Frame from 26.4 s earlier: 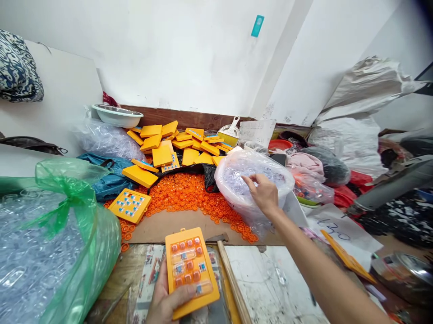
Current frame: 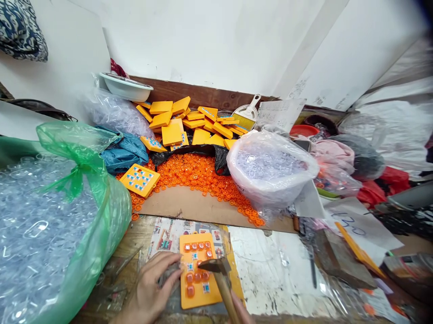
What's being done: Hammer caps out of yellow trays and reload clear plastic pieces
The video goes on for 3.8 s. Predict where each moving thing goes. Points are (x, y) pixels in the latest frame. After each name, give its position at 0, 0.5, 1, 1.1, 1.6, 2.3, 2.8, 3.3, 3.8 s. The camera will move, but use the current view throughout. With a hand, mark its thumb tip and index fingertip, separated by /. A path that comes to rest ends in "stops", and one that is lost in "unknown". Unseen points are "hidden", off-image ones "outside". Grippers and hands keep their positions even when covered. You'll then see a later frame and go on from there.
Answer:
yellow tray with orange caps: (200, 269) (200, 269) (201, 270) (202, 270) (206, 262) (208, 264) (213, 267) (211, 265) (215, 263)
wooden-handled hammer: hidden hidden (247, 267) (244, 264) (248, 250) stops
small dark metal punch: (168, 273) (182, 265) hidden hidden hidden hidden hidden hidden hidden
small clear plastic piece: hidden hidden hidden hidden hidden hidden hidden (287, 215) (213, 253)
left hand: (178, 266)/(182, 257) (182, 267)/(191, 244) (179, 261)/(179, 241) (180, 261)/(176, 241) (202, 252)/(183, 232) (205, 257)/(204, 240) (207, 261)/(207, 239) (201, 259)/(202, 237) (204, 250)/(204, 238)

